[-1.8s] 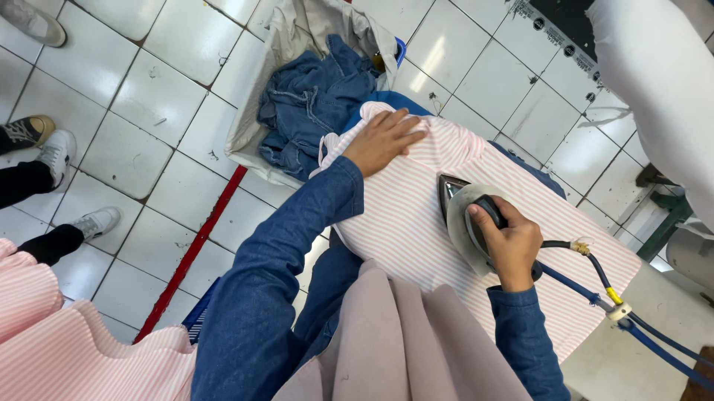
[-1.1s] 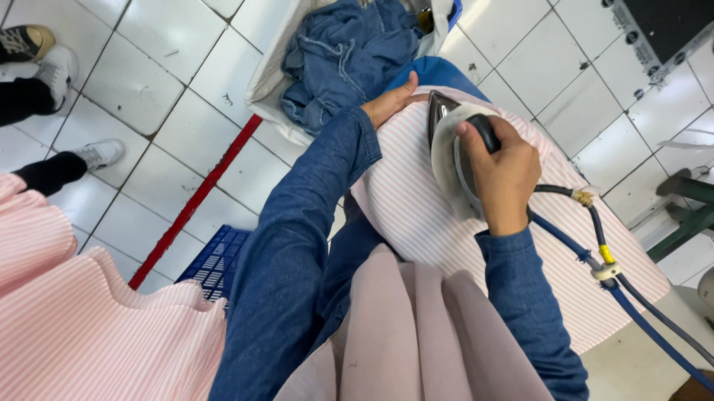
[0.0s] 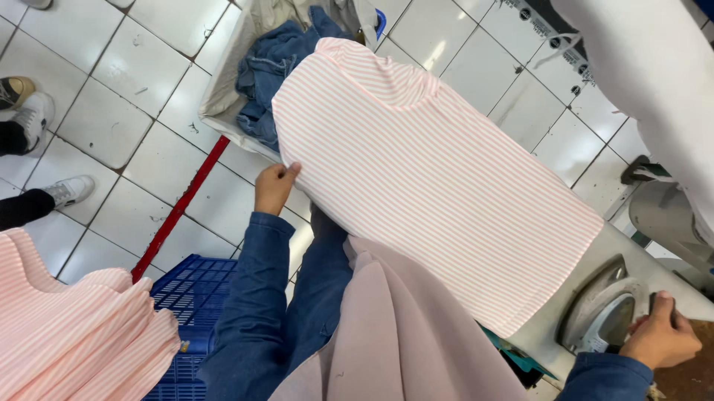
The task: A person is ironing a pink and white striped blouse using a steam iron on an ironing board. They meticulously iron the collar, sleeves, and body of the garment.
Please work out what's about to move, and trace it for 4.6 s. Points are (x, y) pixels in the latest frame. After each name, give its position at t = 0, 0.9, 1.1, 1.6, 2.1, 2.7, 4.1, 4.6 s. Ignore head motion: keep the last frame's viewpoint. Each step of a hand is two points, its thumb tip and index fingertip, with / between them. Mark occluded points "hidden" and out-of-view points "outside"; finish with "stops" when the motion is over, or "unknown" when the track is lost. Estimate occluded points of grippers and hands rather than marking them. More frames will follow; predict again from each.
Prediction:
steam iron with hose: (608, 314) (610, 283) (610, 283) (610, 283) (610, 283) (470, 250) (435, 257) (274, 113)
pink and white striped blouse: (424, 184) (418, 160) (397, 167) (417, 135) (416, 151) (416, 199) (392, 138) (366, 108)
left hand: (300, 169)/(287, 188) (291, 110)/(292, 100) (257, 187)/(262, 181) (355, 19)/(357, 11) (427, 241)/(428, 224) (497, 317)/(492, 286) (322, 126)/(321, 121) (277, 112)/(278, 92)
right hand: (671, 290)/(653, 306) (517, 273)/(524, 283) (480, 328)/(483, 330) (578, 168)/(582, 159) (565, 282)/(622, 291) (435, 189)/(459, 190) (443, 290)/(450, 267) (307, 124)/(330, 115)

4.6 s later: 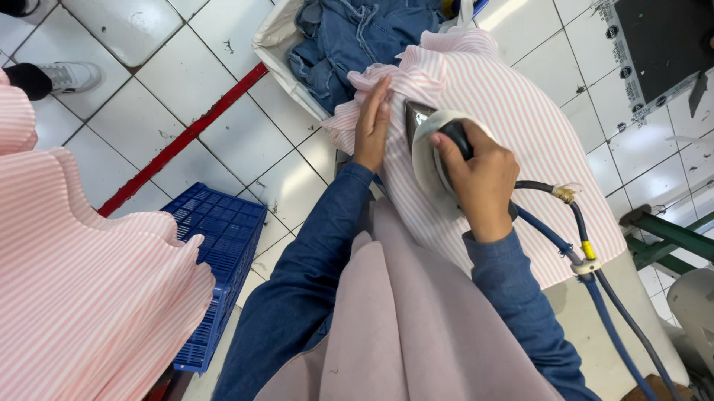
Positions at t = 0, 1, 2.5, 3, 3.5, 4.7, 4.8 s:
steam iron with hose: (446, 158) (545, 235) (650, 371) (650, 371) (635, 371) (497, 165) (495, 157)
pink and white striped blouse: (491, 139) (490, 154) (476, 204) (508, 213) (521, 225) (522, 182) (522, 182)
left hand: (389, 109)/(393, 83) (443, 128)/(450, 89) (341, 193)/(331, 190) (434, 147)/(454, 120) (529, 174)/(568, 152) (445, 94)/(462, 68) (445, 96)/(460, 68)
right hand: (437, 149)/(458, 140) (557, 242)/(568, 239) (495, 350)/(507, 360) (580, 286)/(619, 280) (652, 367)/(672, 373) (484, 155)/(500, 158) (488, 145)/(504, 148)

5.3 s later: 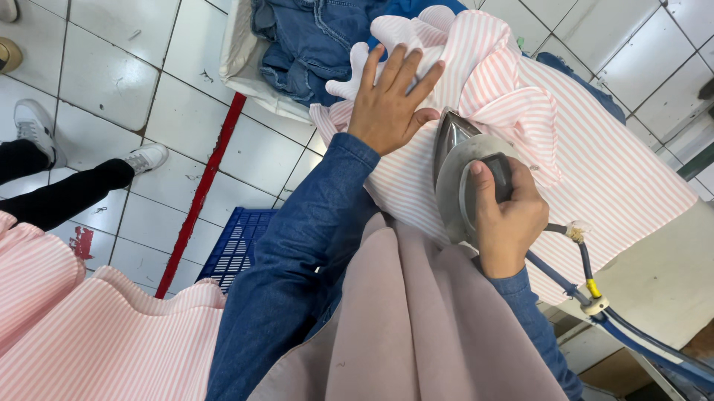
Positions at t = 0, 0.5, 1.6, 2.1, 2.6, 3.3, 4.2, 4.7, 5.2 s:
steam iron with hose: (471, 178) (463, 168) (640, 287) (679, 308) (679, 308) hidden (564, 235) (527, 214) (508, 198)
pink and white striped blouse: (524, 156) (524, 156) (521, 185) (510, 171) (516, 168) (537, 200) (510, 162) (491, 146) (478, 142)
left hand: (443, 121)/(442, 71) (427, 98)/(448, 62) (391, 72)/(374, 78) (313, 136)/(304, 145) (466, 233)/(487, 202) (489, 219)/(492, 211) (417, 165)/(425, 159) (405, 105)/(404, 70) (384, 107)/(381, 70)
right hand: (482, 171)/(500, 167) (469, 163)/(493, 161) (701, 290)/(688, 298) (569, 285)/(579, 295) (605, 260)/(637, 243) unknown

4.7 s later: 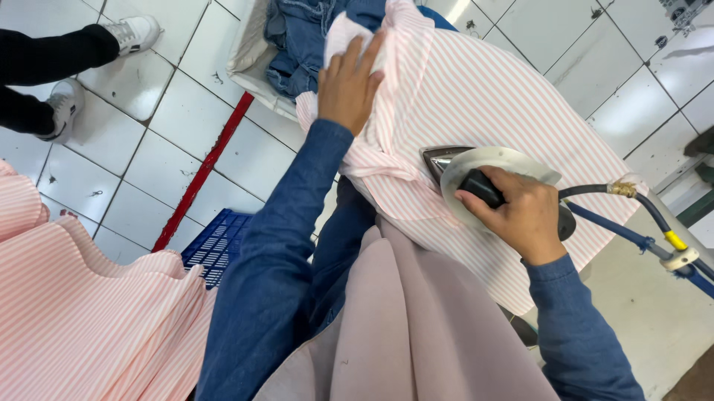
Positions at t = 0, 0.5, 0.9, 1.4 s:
steam iron with hose: (489, 185) (468, 161) (434, 100) (510, 213)
pink and white striped blouse: (463, 128) (446, 114) (446, 165) (463, 138)
left hand: (383, 78)/(383, 41) (358, 66)/(361, 37) (335, 77)/(324, 53) (371, 96)/(365, 58)
right hand: (461, 198)/(483, 178) (450, 168)/(470, 145) (413, 103)/(433, 84) (486, 243)/(501, 219)

